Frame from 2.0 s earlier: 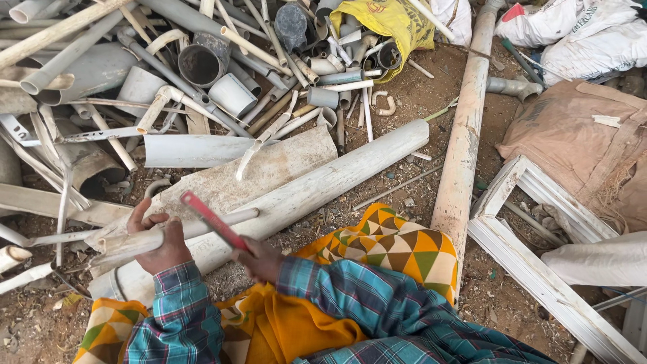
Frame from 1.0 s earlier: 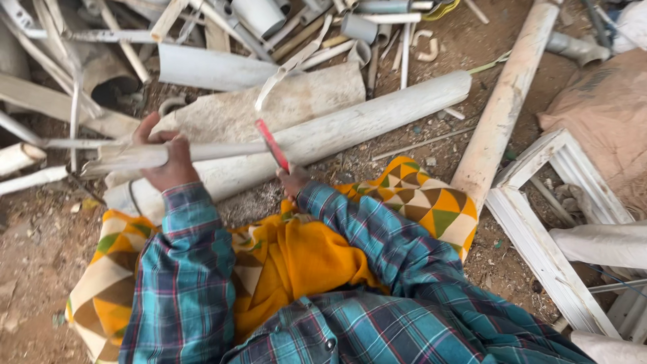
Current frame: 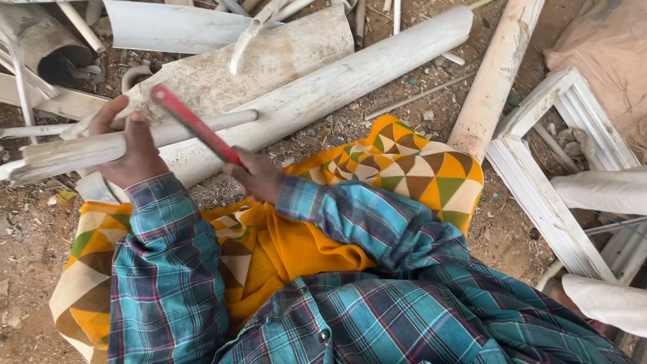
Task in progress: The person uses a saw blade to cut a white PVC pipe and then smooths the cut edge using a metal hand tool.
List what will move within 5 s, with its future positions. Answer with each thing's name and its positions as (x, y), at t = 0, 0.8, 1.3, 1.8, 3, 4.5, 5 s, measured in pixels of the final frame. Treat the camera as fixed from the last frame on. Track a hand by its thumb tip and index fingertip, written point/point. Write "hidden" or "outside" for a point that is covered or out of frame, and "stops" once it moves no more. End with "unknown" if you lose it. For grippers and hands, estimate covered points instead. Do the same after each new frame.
thin white PVC pipe: (126, 145) (143, 141) (144, 135) (149, 131) (155, 128) (154, 119) (150, 117)
red saw blade tool: (207, 136) (219, 130) (253, 123) (263, 121) (238, 118) (265, 120) (226, 111)
left hand: (138, 119)/(121, 104) (177, 116)/(173, 116) (186, 111)/(181, 114) (184, 104)/(181, 110) (202, 112)/(151, 84) (201, 107)/(156, 84) (199, 107)/(155, 80)
right hand: (234, 161)/(236, 154) (237, 157)/(240, 148) (255, 146)/(261, 141) (260, 142)/(267, 137) (245, 144)/(249, 139) (259, 138)/(264, 141) (241, 142)/(245, 129)

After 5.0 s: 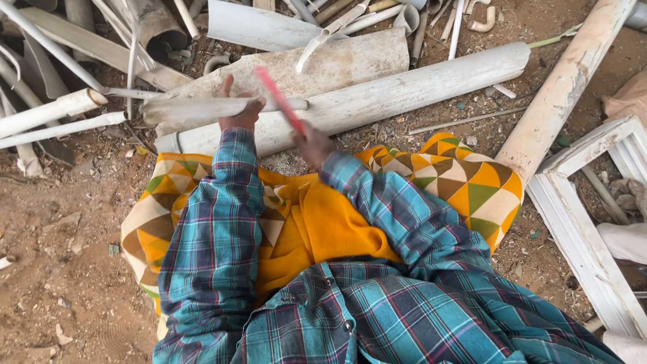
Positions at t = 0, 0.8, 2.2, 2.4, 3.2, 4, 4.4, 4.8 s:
thin white PVC pipe: (222, 107) (202, 19) (240, 79) (249, 85) (251, 73) (248, 76) (222, 73) (225, 73)
red saw blade tool: (286, 109) (385, 96) (249, 150) (256, 127) (245, 169) (243, 121) (234, 156) (245, 120)
left hand: (263, 104)/(232, 77) (272, 72)/(187, 67) (219, 72)/(243, 75) (231, 74)/(253, 74) (246, 76)/(256, 65) (238, 77)/(251, 66) (214, 75)/(230, 44) (201, 81)/(231, 46)
right hand: (295, 137)/(299, 128) (373, 78)/(365, 86) (274, 163)/(282, 157) (281, 147)/(287, 143) (275, 176)/(281, 163) (275, 136)/(281, 133) (269, 166)/(278, 160) (272, 135)/(278, 129)

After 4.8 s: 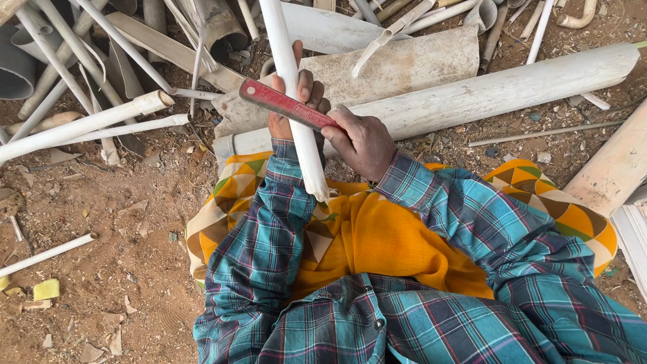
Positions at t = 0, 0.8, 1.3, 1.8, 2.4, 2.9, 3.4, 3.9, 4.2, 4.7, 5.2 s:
thin white PVC pipe: (287, 69) (295, 62) (288, 61) (274, 51) (310, 56) (291, 49) (290, 54) (307, 59) (308, 63) (296, 59) (303, 62)
red saw blade tool: (301, 113) (286, 149) (280, 163) (286, 205) (305, 112) (292, 154) (298, 129) (297, 144) (290, 151) (292, 152) (288, 160)
left hand: (266, 76)/(295, 43) (279, 67)/(301, 55) (274, 68)/(297, 59) (268, 62)/(281, 59) (306, 70)/(301, 46) (292, 68)/(301, 58) (283, 66)/(298, 67) (292, 68)/(313, 73) (290, 66)/(313, 72) (279, 64)/(298, 63) (288, 66)/(306, 59)
right hand: (325, 129)/(331, 123) (314, 160)/(320, 157) (309, 173)/(316, 169) (315, 199)/(320, 190) (333, 127)/(343, 130) (322, 163)/(334, 158) (327, 142)/(338, 142) (324, 153)/(337, 150) (319, 162)/(334, 158) (323, 160)/(335, 153) (318, 169)/(338, 164)

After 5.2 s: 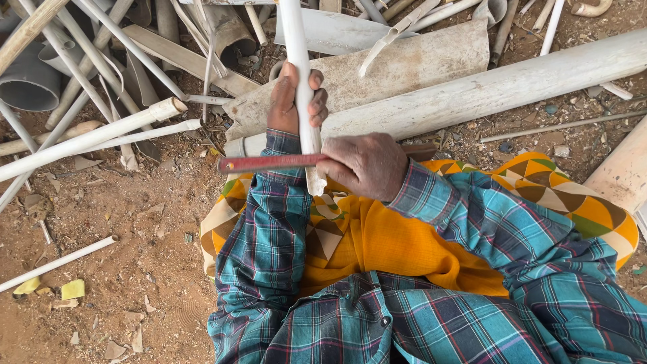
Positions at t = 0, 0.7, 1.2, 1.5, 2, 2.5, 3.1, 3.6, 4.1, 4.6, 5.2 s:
thin white PVC pipe: (299, 63) (287, 61) (290, 64) (308, 63) (286, 39) (284, 49) (309, 59) (291, 52) (269, 53) (292, 54) (275, 55)
red saw blade tool: (288, 161) (298, 166) (288, 147) (306, 120) (307, 154) (290, 189) (311, 107) (298, 161) (289, 164) (294, 133) (293, 135)
left hand: (285, 68)/(303, 60) (270, 66)/(296, 30) (272, 70)/(297, 37) (295, 77)/(318, 42) (283, 72)/(306, 43) (270, 70)/(300, 35) (297, 78)/(324, 44) (279, 68)/(303, 37) (267, 70)/(288, 38) (281, 71)/(301, 47) (265, 71)/(288, 41)
right hand: (319, 168)/(339, 162) (326, 170)/(333, 171) (317, 156)/(332, 153) (335, 136)/(342, 130) (330, 162)/(333, 156) (314, 193)/(326, 185) (336, 122)/(347, 119) (321, 167)/(333, 164) (315, 170)/(326, 168) (320, 144)/(332, 142) (317, 149)/(330, 149)

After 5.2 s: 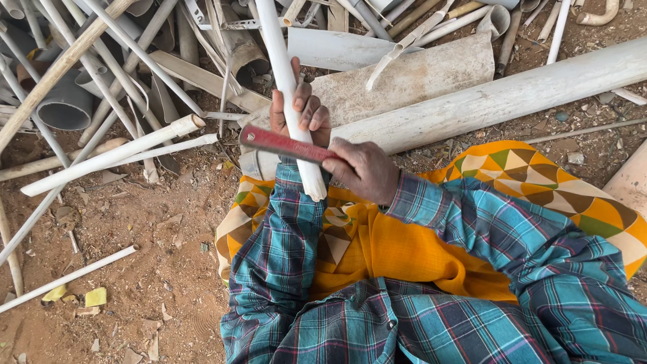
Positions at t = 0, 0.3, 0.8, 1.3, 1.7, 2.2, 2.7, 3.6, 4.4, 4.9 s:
thin white PVC pipe: (284, 76) (285, 76) (286, 74) (285, 68) (279, 59) (295, 68) (326, 59) (330, 54) (355, 57) (341, 57)
red saw blade tool: (301, 150) (298, 169) (298, 168) (303, 181) (289, 197) (322, 146) (333, 112) (334, 106) (336, 115) (336, 119)
left hand: (275, 91)/(296, 62) (276, 91)/(296, 63) (277, 83)/(293, 62) (280, 81)/(293, 72) (277, 78)/(295, 60) (299, 87)/(310, 87) (313, 85)/(333, 94) (318, 84)/(341, 85) (353, 86)/(354, 74) (348, 83)/(343, 67)
right hand: (324, 162)/(337, 163) (323, 178)/(334, 177) (325, 176)/(339, 170) (328, 184)/(340, 180) (320, 200)/(331, 185) (345, 154)/(351, 151) (353, 129)/(359, 130) (352, 122)/(363, 126) (353, 134)/(361, 131) (352, 132)/(362, 136)

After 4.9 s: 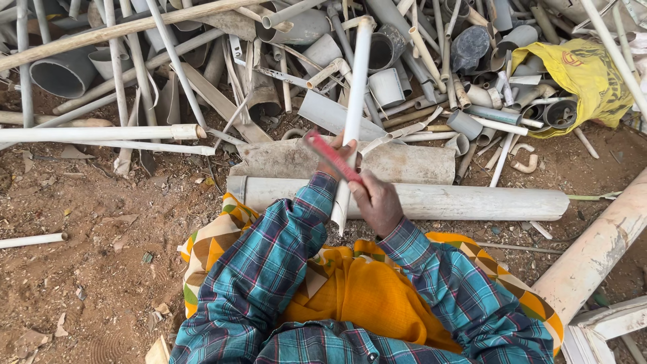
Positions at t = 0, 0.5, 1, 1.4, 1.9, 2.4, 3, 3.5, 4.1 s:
thin white PVC pipe: (354, 119) (332, 117) (323, 114) (321, 119) (344, 113) (371, 113) (366, 113) (367, 98) (343, 114)
red saw blade tool: (340, 164) (333, 189) (330, 203) (329, 200) (335, 163) (315, 220) (365, 140) (365, 139) (338, 181)
left hand: (353, 141)/(351, 128) (332, 129)/(344, 139) (316, 123)/(331, 122) (316, 126)/(330, 127) (327, 126)/(341, 129) (349, 136)/(358, 124) (349, 143)/(355, 141) (348, 140)/(355, 131) (336, 131)/(346, 130)
right hand: (351, 179)/(356, 186) (345, 199)/(343, 202) (342, 212)/(344, 208) (343, 212)/(344, 209) (347, 180)/(347, 185) (327, 226)/(336, 220) (371, 165)/(367, 172) (372, 164)/(373, 170) (350, 193)/(350, 196)

